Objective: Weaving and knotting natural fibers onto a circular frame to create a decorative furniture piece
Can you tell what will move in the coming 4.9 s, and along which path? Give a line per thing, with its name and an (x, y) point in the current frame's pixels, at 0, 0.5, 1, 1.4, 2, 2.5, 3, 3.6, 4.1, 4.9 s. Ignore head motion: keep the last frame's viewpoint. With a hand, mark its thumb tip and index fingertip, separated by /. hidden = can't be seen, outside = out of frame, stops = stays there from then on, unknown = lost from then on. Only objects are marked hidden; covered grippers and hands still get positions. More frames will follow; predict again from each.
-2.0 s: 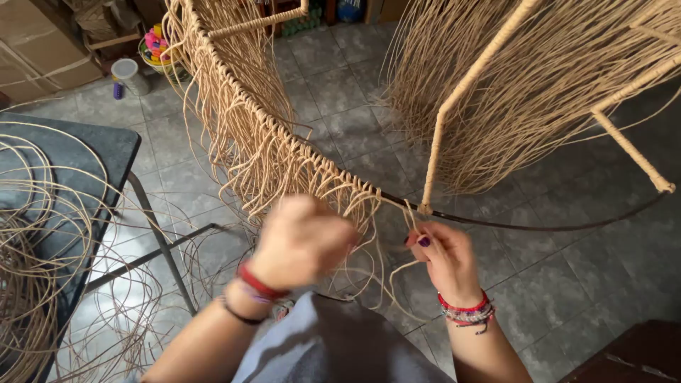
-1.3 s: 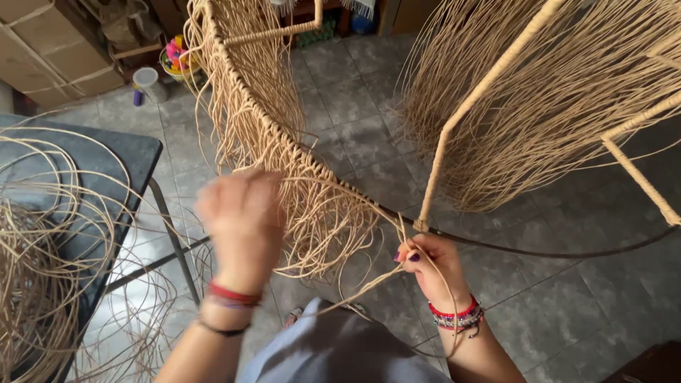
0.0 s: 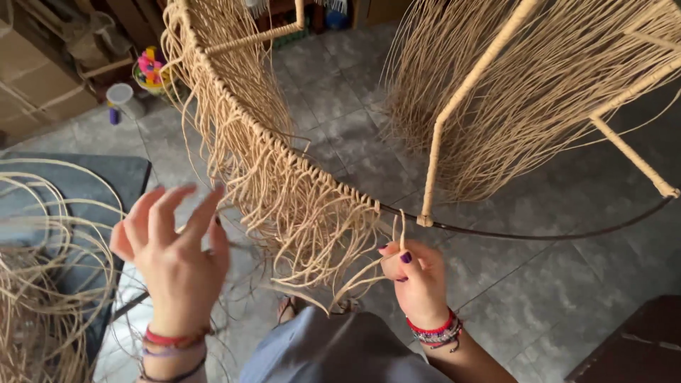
circular metal frame with fiber fringe: (354, 196) (354, 196) (354, 196) (354, 196) (354, 196) (322, 191) (311, 181) (351, 163) (387, 215) (387, 215)
tan fiber strand: (400, 250) (374, 222) (378, 204) (377, 194) (374, 216) (330, 233) (299, 211) (377, 198) hidden hidden
left hand: (212, 217)/(223, 189) (372, 218)/(375, 208) (374, 159)/(376, 164) (378, 152)/(377, 158) (360, 181)/(362, 176) (304, 239)/(314, 266) (278, 219)/(296, 229) (362, 240)/(382, 205) (194, 280)/(199, 257) outside
right hand: (405, 252)/(384, 251) (385, 233)/(380, 215) (383, 238)/(383, 231) (381, 238)/(373, 223) (381, 246)/(368, 237) (362, 220)/(364, 207) (350, 205)/(362, 208) (399, 198)/(398, 161) (240, 296)/(214, 273) outside

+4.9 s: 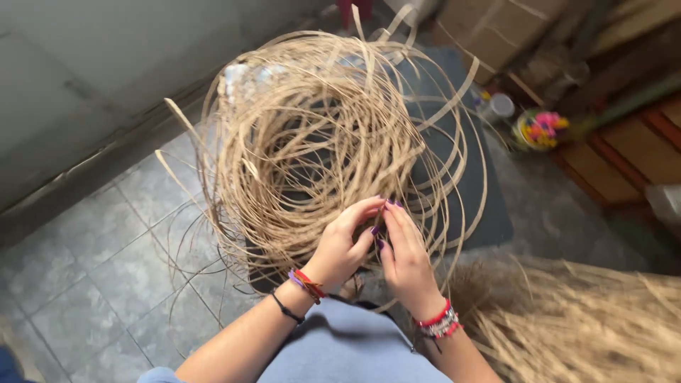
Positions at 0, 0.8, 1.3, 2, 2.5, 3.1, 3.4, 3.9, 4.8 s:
tan fiber strand: hidden (392, 213) (471, 242) (450, 341) outside outside outside outside outside
left hand: (373, 229)/(381, 202) (390, 219)/(411, 200) (415, 178)/(431, 198) (409, 203)/(417, 213) (503, 304)/(472, 338) outside outside outside outside
right hand: (386, 242)/(385, 211) (409, 176)/(405, 170) (481, 260)/(470, 249) (445, 368)/(441, 371) outside outside outside outside outside

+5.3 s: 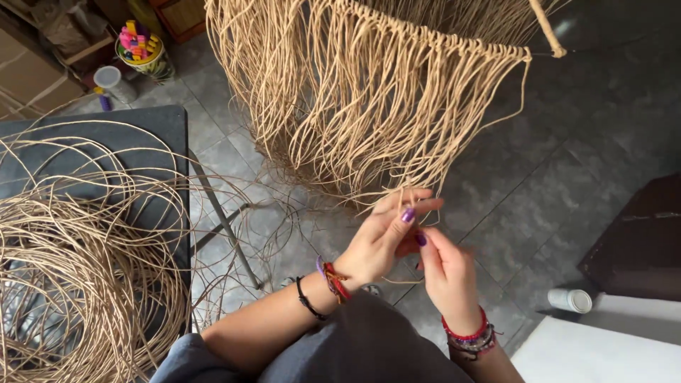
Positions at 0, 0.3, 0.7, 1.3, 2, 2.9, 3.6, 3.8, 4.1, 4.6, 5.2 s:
tan fiber strand: (415, 226) (415, 228) (424, 232) (448, 216) (445, 222) (456, 203) (455, 175) (467, 168) (471, 137) (524, 85) (444, 40)
left hand: (408, 214)/(437, 205) (422, 215)/(451, 226) (435, 259)/(409, 249) (357, 190)/(352, 189) (406, 240)/(414, 188) (402, 204)/(397, 204) (453, 192)/(458, 163) (449, 166)/(452, 167) (450, 135)/(452, 142) (511, 95)/(521, 78) (479, 100)/(451, 63)
right hand: (424, 238)/(410, 236) (424, 242)/(414, 253) (443, 239)/(431, 236) (534, 254)/(524, 251) (501, 243)/(490, 240) (521, 211)/(520, 218) (456, 178)/(460, 181) (487, 173)/(481, 186) (497, 147)/(496, 145) (557, 88)/(541, 91) (469, 36)/(461, 37)

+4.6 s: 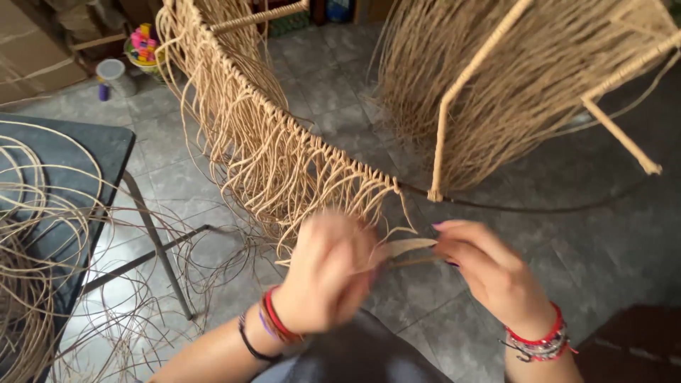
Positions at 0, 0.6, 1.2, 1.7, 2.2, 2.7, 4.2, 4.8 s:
tan fiber strand: (404, 248) (366, 154) (392, 208) (390, 208) (390, 223) (376, 220) (368, 213) (362, 213)
left hand: (364, 270)/(382, 252) (396, 224)/(374, 177) (390, 249)/(380, 251) (390, 188)/(388, 173) (317, 199)/(307, 204) (307, 184)/(324, 187) (337, 200)/(347, 181) (224, 169)/(242, 164)
right hand: (453, 254)/(437, 250) (387, 159)/(380, 158) (404, 220)/(393, 204) (405, 220)/(403, 211) (399, 226)/(395, 223) (376, 230)/(375, 228) (366, 229)/(356, 228) (368, 221)/(350, 220)

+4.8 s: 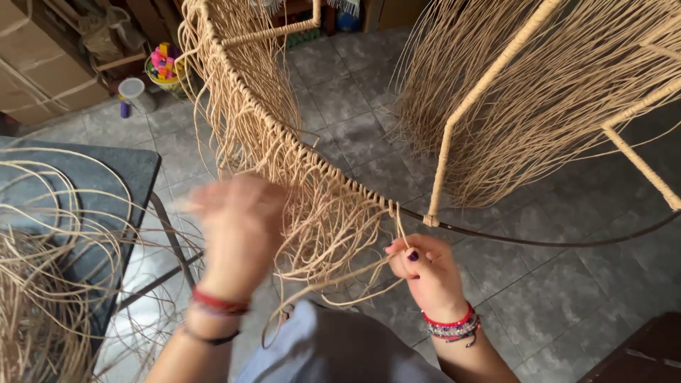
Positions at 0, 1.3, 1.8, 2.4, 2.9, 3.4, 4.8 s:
circular metal frame with fiber fringe: (355, 187) (355, 187) (355, 187) (345, 194) (382, 177) (408, 174) (313, 150)
tan fiber strand: (402, 245) (389, 236) (385, 237) (376, 235) (414, 210) (433, 204) hidden
left hand: (264, 203)/(280, 197) (374, 112)/(365, 150) (370, 282)/(379, 301) (384, 291)/(387, 290) (422, 247)/(447, 219) (416, 244)/(439, 229) (299, 151)/(303, 102)
right hand: (408, 252)/(388, 250) (394, 265)/(381, 266) (395, 295)/(390, 287) (392, 220)/(408, 227) (427, 202)/(431, 196) (455, 191)/(457, 192) (347, 212)/(356, 187)

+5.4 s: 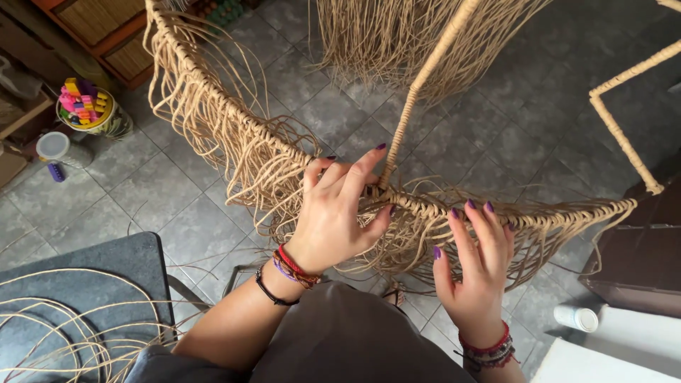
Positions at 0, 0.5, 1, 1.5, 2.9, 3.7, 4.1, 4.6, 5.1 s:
circular metal frame with fiber fringe: (420, 206) (426, 203) (430, 210) (447, 211) (440, 208) (464, 217) (461, 216) (462, 219) (492, 219)
left hand: (388, 205)/(380, 152) (403, 208)/(386, 179) (411, 210)/(404, 193) (409, 205)/(407, 194) (394, 200)/(395, 192) (441, 209)/(443, 209) (437, 209)/(442, 207) (432, 211)/(437, 209) (480, 219)/(479, 212)
right hand: (444, 247)/(449, 217) (443, 246)/(450, 216) (436, 253)/(442, 221) (426, 273)/(431, 241) (402, 273)/(443, 224) (404, 277)/(440, 229) (411, 277)/(456, 228) (424, 281)/(469, 231) (427, 281)/(462, 231)

